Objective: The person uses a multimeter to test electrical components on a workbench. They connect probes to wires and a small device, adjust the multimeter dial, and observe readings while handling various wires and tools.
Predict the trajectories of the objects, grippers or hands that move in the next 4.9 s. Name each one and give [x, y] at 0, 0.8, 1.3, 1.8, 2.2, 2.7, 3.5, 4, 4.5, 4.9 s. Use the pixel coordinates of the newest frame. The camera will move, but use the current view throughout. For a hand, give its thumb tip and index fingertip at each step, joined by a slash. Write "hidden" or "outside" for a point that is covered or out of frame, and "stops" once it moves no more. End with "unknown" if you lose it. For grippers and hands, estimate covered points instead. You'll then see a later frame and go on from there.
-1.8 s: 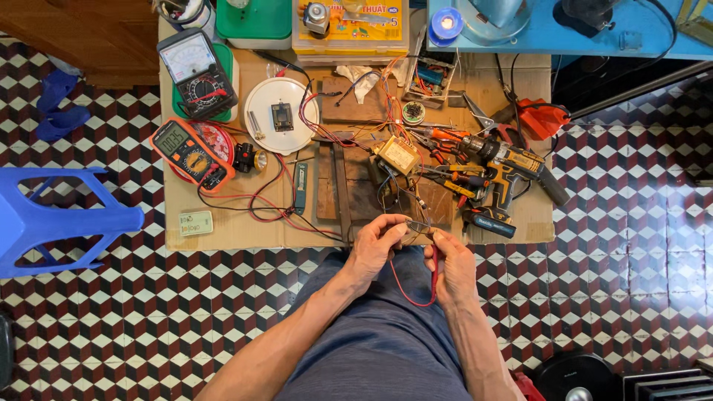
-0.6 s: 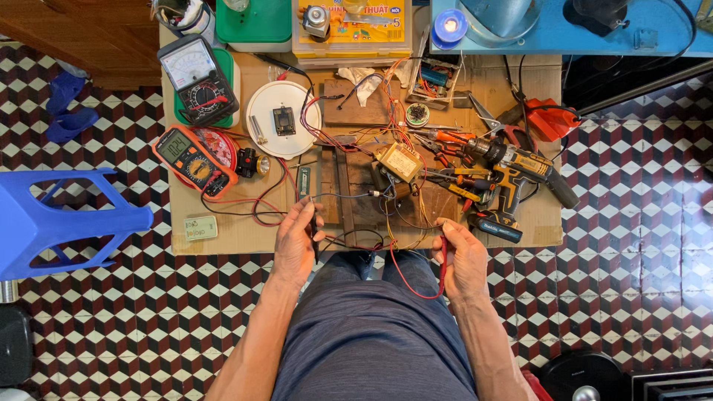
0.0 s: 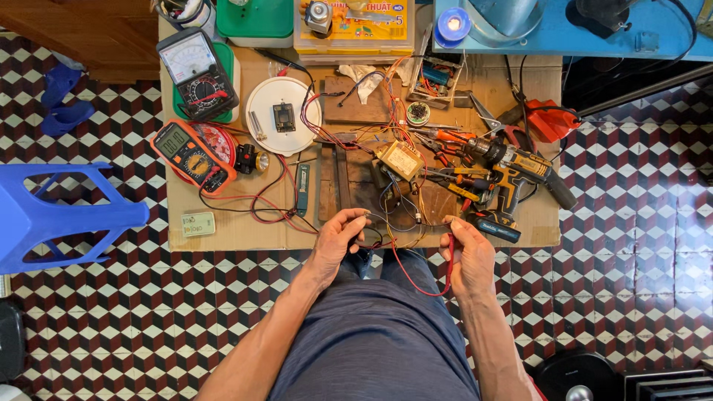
red multimeter probe: [451, 244] [450, 249] [451, 251] [423, 247] [435, 248] [394, 245] [373, 239] [373, 238] [383, 240] [385, 236]
black multimeter probe: [352, 235] [374, 230] [379, 222] [368, 223] [367, 233] [363, 228] [347, 230] [348, 229] [339, 229] [337, 229]
left hand: [361, 219]/[367, 213] [386, 223]/[392, 218] [379, 208]/[389, 203] [364, 209]/[371, 202] [374, 214]/[380, 207] [369, 212]/[375, 206] [348, 214]/[360, 209] [349, 212]/[358, 212] [338, 208]/[346, 209] [339, 210]/[344, 214]
right hand: [457, 223]/[449, 219] [455, 230]/[447, 226] [455, 228]/[444, 226] [424, 228]/[410, 218] [433, 227]/[419, 222] [388, 243]/[380, 234] [366, 242]/[362, 237] [366, 240]/[363, 236] [376, 235]/[368, 230] [379, 233]/[369, 227]

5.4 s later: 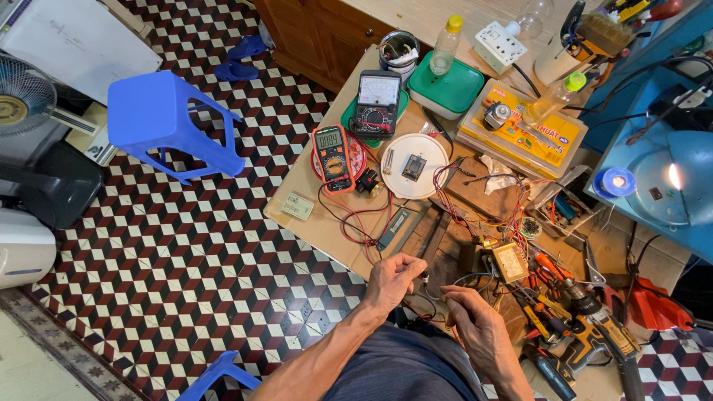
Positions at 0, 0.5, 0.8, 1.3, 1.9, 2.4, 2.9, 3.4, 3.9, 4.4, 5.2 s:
red multimeter probe: [456, 310] [454, 309] [455, 309] [458, 312] [458, 313] [459, 312] [458, 315] [458, 316] [457, 317] [508, 342] [512, 354]
black multimeter probe: [411, 276] [411, 279] [411, 279] [415, 279] [417, 279] [417, 279] [416, 277] [415, 275] [415, 274] [419, 277] [465, 291]
left hand: [423, 264]/[421, 269] [423, 266]/[421, 270] [424, 266]/[421, 271] [428, 265]/[425, 271] [429, 265]/[427, 270] [431, 265]/[428, 269] [428, 262]/[428, 266] [426, 261]/[426, 266] [425, 260]/[425, 265] [433, 262]/[433, 267] [486, 279]/[492, 289]
right hand: [451, 304]/[442, 293] [450, 303]/[443, 297] [450, 302]/[443, 296] [455, 304]/[446, 295] [458, 306]/[448, 296] [461, 304]/[452, 294] [463, 304]/[454, 294] [463, 304]/[455, 295] [463, 303]/[455, 294] [515, 325]/[507, 315] [529, 338]/[515, 323]

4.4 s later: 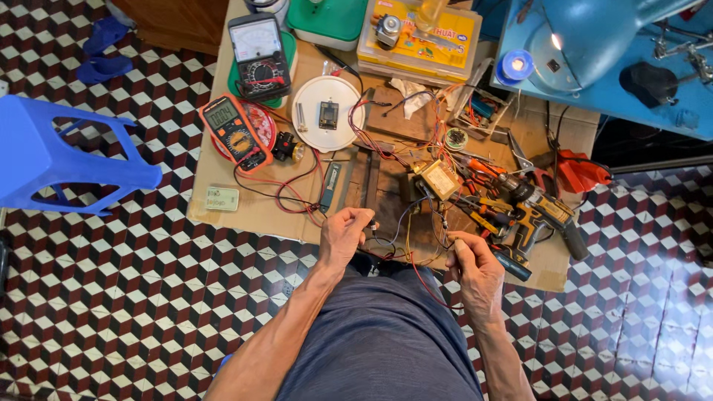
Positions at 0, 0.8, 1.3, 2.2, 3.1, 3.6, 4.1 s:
red multimeter probe: [457, 261] [462, 270] [502, 261] [487, 268] [523, 230] [537, 236] [512, 239]
black multimeter probe: [361, 232] [407, 229] [395, 226] [402, 225] [418, 231] [417, 229] [413, 235]
left hand: [369, 213]/[372, 216] [422, 210]/[432, 217] [409, 206]/[418, 214] [402, 201]/[410, 207] [413, 208]/[420, 209] [412, 205]/[421, 207] [414, 211]/[424, 218]
right hand: [459, 243]/[450, 236] [472, 251]/[457, 241] [512, 236]/[501, 229] [494, 244]/[484, 240] [522, 203]/[509, 203] [544, 205]/[527, 204] [499, 217]/[478, 207]

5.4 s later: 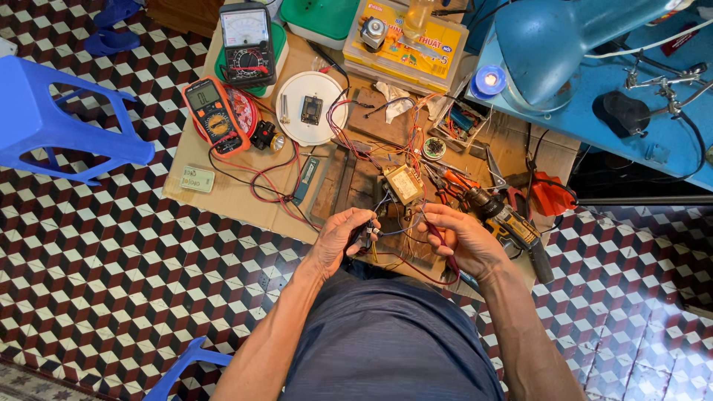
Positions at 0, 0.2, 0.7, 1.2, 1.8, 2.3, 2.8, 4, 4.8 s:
red multimeter probe: [439, 237] [439, 236] [441, 232] [441, 231] [432, 227] [423, 227] stops
black multimeter probe: [356, 233] [355, 232] [353, 232] [351, 229] [342, 228] [346, 225] [347, 224] stops
left hand: [365, 211]/[372, 219] [363, 211]/[370, 217] [361, 210]/[366, 218] [360, 209]/[366, 216] [342, 207]/[354, 214] [345, 206]/[351, 211] [347, 204]/[351, 210] [349, 202]/[353, 208] [352, 201]/[356, 208]
right hand: [432, 214]/[422, 207] [432, 212]/[423, 206] [436, 212]/[425, 205] [437, 212]/[426, 203] [426, 209]/[416, 200] [419, 212]/[407, 204] [413, 216]/[403, 208] stops

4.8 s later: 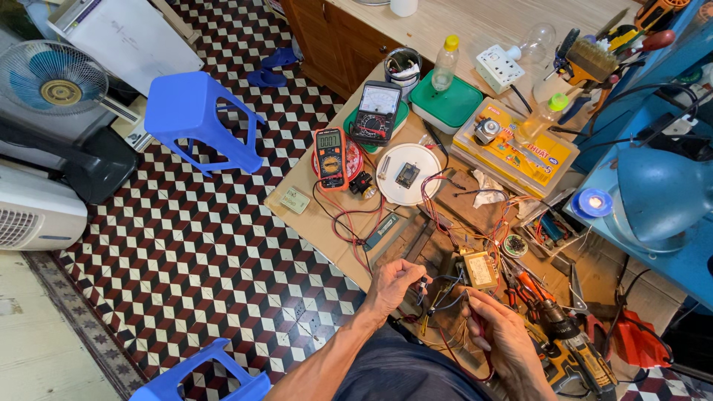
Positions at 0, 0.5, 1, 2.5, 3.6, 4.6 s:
red multimeter probe: [478, 319] [479, 319] [483, 318] [429, 382] [418, 387] [414, 378]
black multimeter probe: [413, 287] [414, 288] [419, 282] [380, 252] [424, 270] [417, 267]
left hand: [421, 267]/[422, 275] [422, 268]/[422, 275] [429, 268]/[429, 273] [398, 246]/[394, 257] [445, 285]/[449, 284] [437, 281]/[441, 282]
right hand: [475, 301]/[463, 290] [476, 300]/[464, 290] [485, 304]/[474, 290] [447, 381]/[451, 365] [436, 379]/[434, 364] [432, 371]/[432, 356]

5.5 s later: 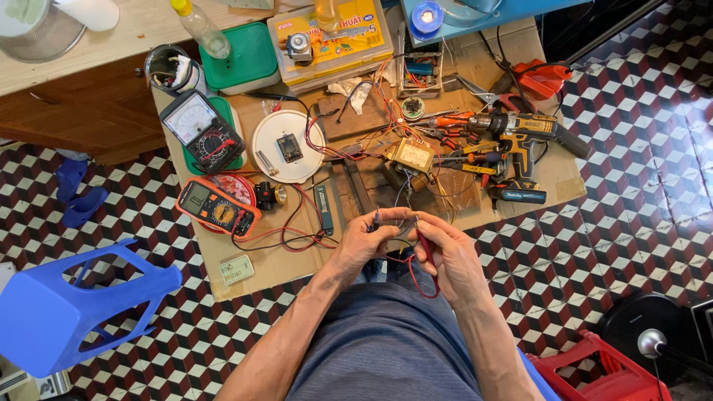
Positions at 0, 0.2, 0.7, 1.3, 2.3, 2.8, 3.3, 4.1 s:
red multimeter probe: [424, 243] [419, 236] [406, 275] [460, 219] [421, 232] [428, 235] [425, 238] hidden
black multimeter probe: [377, 226] [382, 224] [385, 249] [483, 193] [446, 204] [449, 213] [448, 215] [384, 229]
left hand: [398, 227]/[406, 214] [402, 225]/[410, 220] [376, 201]/[387, 194] [317, 195]/[328, 190] [373, 201]/[381, 204] [406, 184]/[414, 189] [398, 187]/[400, 182] [399, 189]/[405, 186]
right hand: [427, 224]/[414, 214] [419, 215]/[406, 204] [390, 281]/[386, 267] [467, 187]/[453, 187] [417, 218]/[406, 211] [423, 221]/[416, 211] [421, 226]/[412, 217] [395, 244]/[387, 224]

